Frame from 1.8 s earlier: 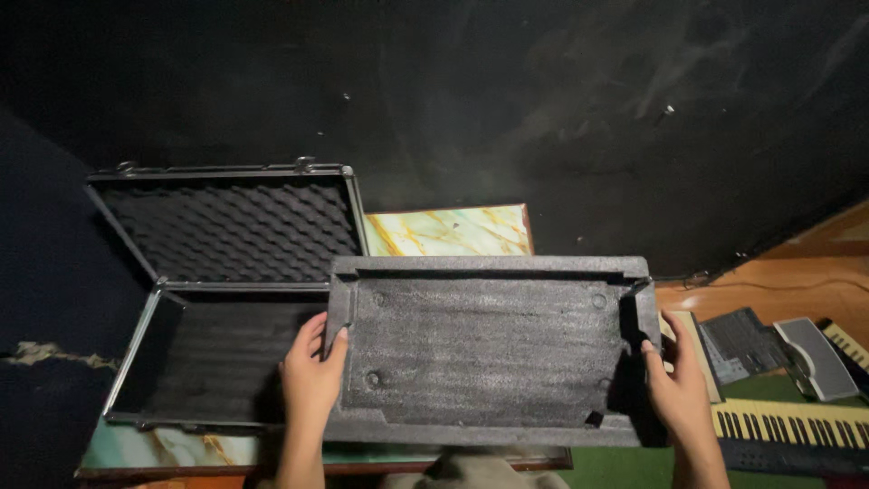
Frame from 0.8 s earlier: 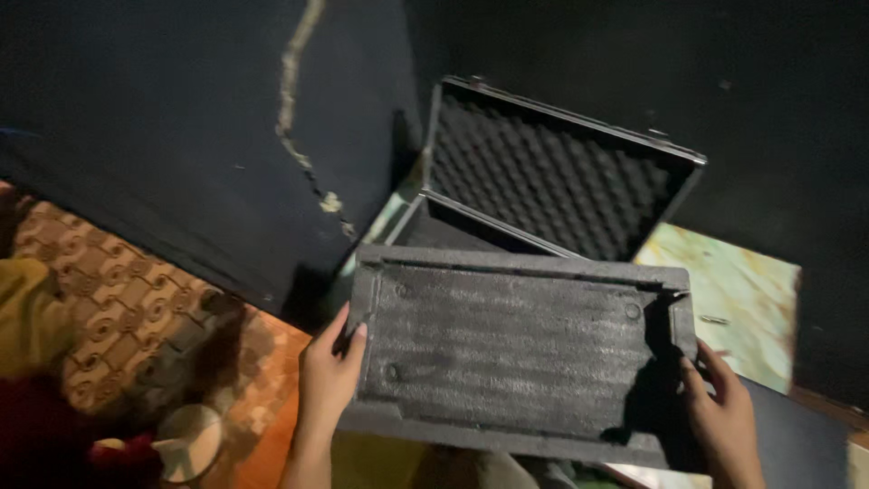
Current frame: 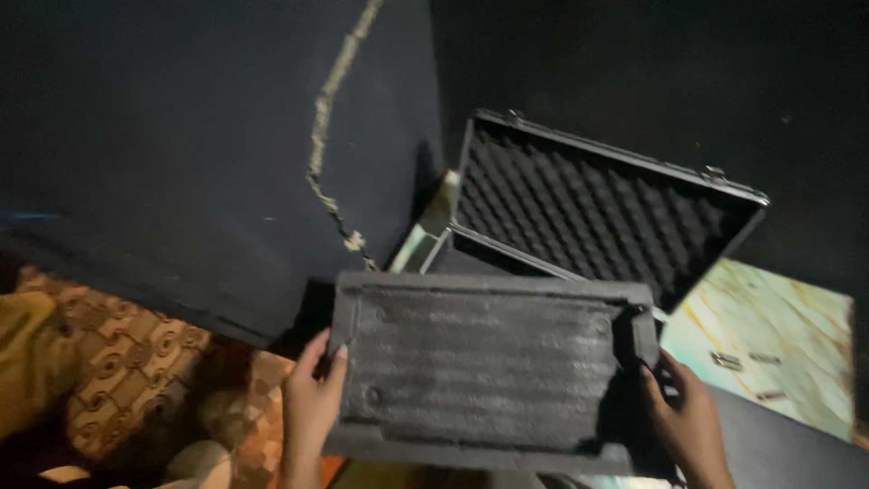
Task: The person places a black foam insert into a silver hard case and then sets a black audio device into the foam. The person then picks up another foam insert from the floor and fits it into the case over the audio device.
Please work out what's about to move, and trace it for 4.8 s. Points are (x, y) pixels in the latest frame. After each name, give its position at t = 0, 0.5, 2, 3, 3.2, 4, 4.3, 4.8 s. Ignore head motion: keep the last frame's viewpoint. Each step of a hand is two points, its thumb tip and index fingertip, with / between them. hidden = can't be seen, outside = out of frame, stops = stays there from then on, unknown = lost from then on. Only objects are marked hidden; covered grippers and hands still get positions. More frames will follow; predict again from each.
black foam insert tray: (492, 371) (532, 326) (539, 290) (531, 300) (534, 300) (530, 308) stops
left hand: (344, 348)/(332, 331) (409, 265)/(401, 246) (432, 249)/(434, 225) (462, 268)/(469, 238) (493, 305)/(501, 269) (494, 328)/(497, 281) (505, 337)/(514, 290) (517, 349)/(530, 311)
right hand: (645, 373)/(660, 351) (659, 410)/(680, 396) (639, 378)/(663, 364) (612, 378)/(648, 359) (566, 348)/(601, 323) (540, 356)/(574, 331) (523, 357)/(565, 323) (511, 349)/(548, 315)

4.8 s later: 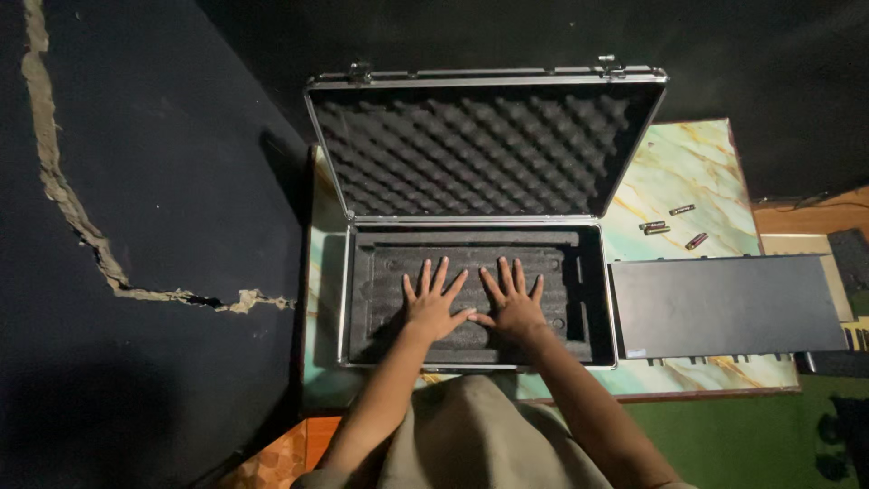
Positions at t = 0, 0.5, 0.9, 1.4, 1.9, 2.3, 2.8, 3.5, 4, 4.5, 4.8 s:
black foam insert tray: (468, 297) (467, 300) (468, 300) (468, 296) (452, 308) stops
left hand: (473, 314)/(465, 272) (440, 313)/(425, 266) (442, 331)/(429, 333) (463, 346)/(460, 341) (410, 321)/(407, 319) (407, 287)/(399, 261) (419, 291)/(408, 265) (446, 328)/(430, 289) (463, 362)/(447, 313) (419, 383)/(419, 332) (442, 415)/(459, 366)
right hand: (467, 320)/(482, 268) (501, 316)/(525, 266) (516, 328)/(531, 333) (473, 344)/(475, 347) (537, 336)/(537, 327) (540, 295)/(548, 262) (528, 297)/(533, 272) (537, 328)/(547, 293) (565, 367)/(581, 327) (555, 419)/(593, 387) outside/(626, 484)

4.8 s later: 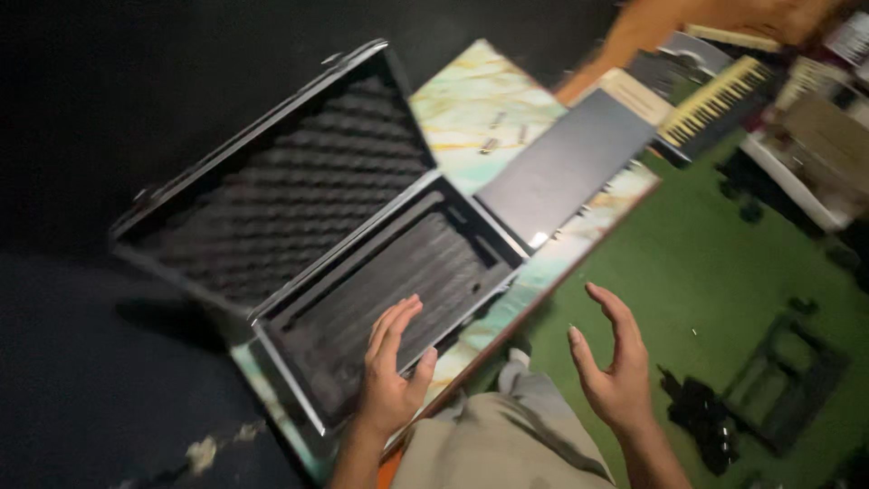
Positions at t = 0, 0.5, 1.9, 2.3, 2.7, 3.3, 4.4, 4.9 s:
black Ashley audio device: (566, 168) (566, 168) (566, 168) (566, 168) (566, 168) (566, 168) (584, 189) (608, 170)
left hand: (430, 349)/(416, 306) (673, 364)/(680, 313) (759, 152)/(755, 108) (703, 107)/(673, 78) (688, 107)/(657, 88) (611, 147)/(581, 135) (529, 225)/(492, 236) (541, 212)/(508, 215)
right hand: (573, 334)/(594, 292) (837, 432)/outside outside (829, 57)/(826, 18) (776, 3)/outside (728, 33)/outside (631, 133)/(624, 115) (663, 110)/(653, 94)

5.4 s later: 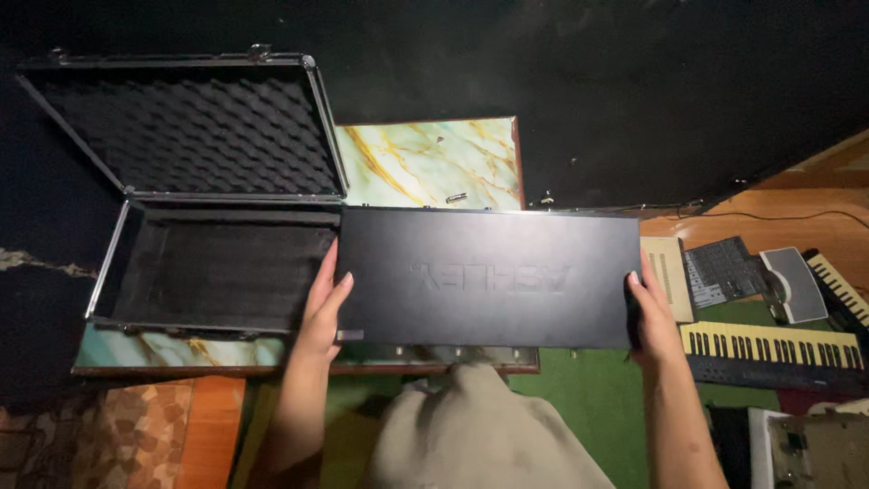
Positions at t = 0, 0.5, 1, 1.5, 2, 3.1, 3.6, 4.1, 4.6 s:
black Ashley audio device: (489, 278) (494, 299) (507, 318) (422, 362) (263, 466) (56, 417) (71, 361) (134, 327) (212, 294)
left hand: (351, 279)/(345, 241) (347, 303)/(339, 260) (357, 345)/(343, 297) (280, 442)/(257, 391) outside outside outside (23, 322)/(39, 288) (102, 291)/(108, 263)
right hand: (629, 270)/(633, 239) (643, 290)/(640, 257) (652, 290)/(642, 256) (556, 286)/(548, 252) (392, 350)/(383, 308) (168, 291)/(172, 262) (204, 301)/(225, 269) (266, 335)/(291, 305) (336, 292)/(356, 273)

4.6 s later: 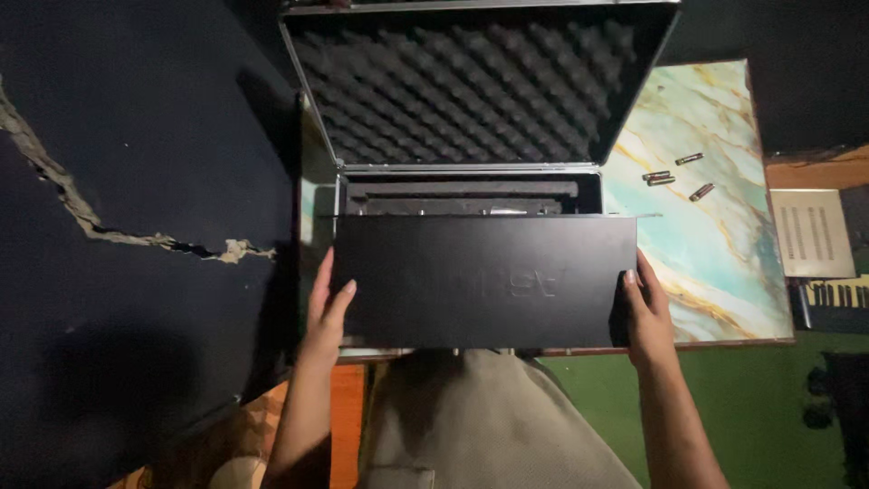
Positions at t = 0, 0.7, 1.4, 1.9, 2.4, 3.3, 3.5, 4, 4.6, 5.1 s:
black Ashley audio device: (485, 281) (479, 240) (477, 240) (476, 242) (476, 247) (476, 253) stops
left hand: (350, 283)/(333, 247) (384, 240)/(360, 220) (387, 241)/(361, 220) (390, 242)/(363, 221) (393, 239)/(365, 223) (395, 234)/(364, 217) (394, 227)/(364, 218) (409, 231)/(363, 208) stops
right hand: (628, 272)/(629, 248) (588, 229)/(600, 215) (577, 226)/(591, 215) (573, 226)/(589, 219) (569, 231)/(584, 242) (562, 232)/(583, 236) (563, 232)/(587, 238) (559, 229)/(588, 226) (559, 227)/(596, 214) (559, 231)/(595, 219)

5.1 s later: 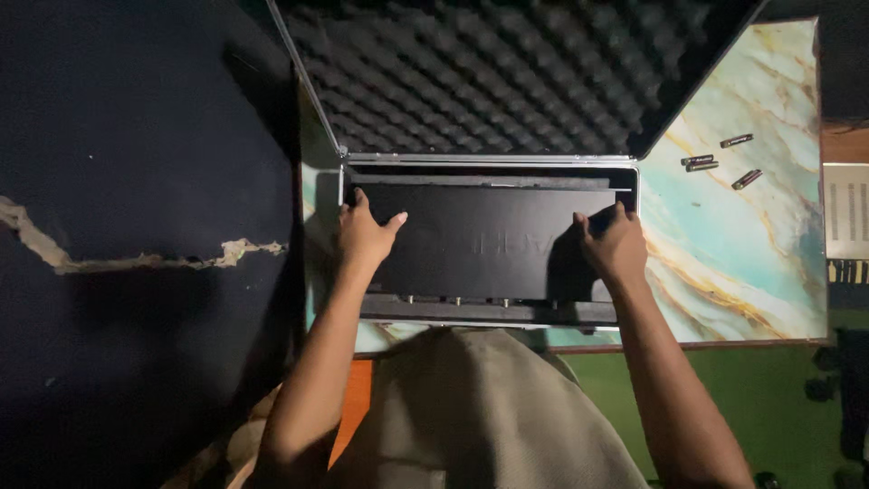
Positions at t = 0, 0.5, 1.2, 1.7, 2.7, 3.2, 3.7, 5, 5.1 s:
left hand: (404, 212)/(355, 185) (402, 214)/(358, 186) (439, 241)/(408, 194) (467, 297)/(447, 214) (480, 249)/(475, 204) (405, 214)/(394, 177) (420, 224)/(406, 184) (483, 238)/(465, 190) (484, 240)/(463, 188)
right hand: (578, 215)/(620, 201) (575, 215)/(617, 200) (553, 227)/(601, 193) (526, 301)/(544, 215) (483, 238)/(483, 200) (567, 217)/(591, 178) (556, 228)/(578, 189) (525, 229)/(550, 184) (531, 232)/(560, 183)

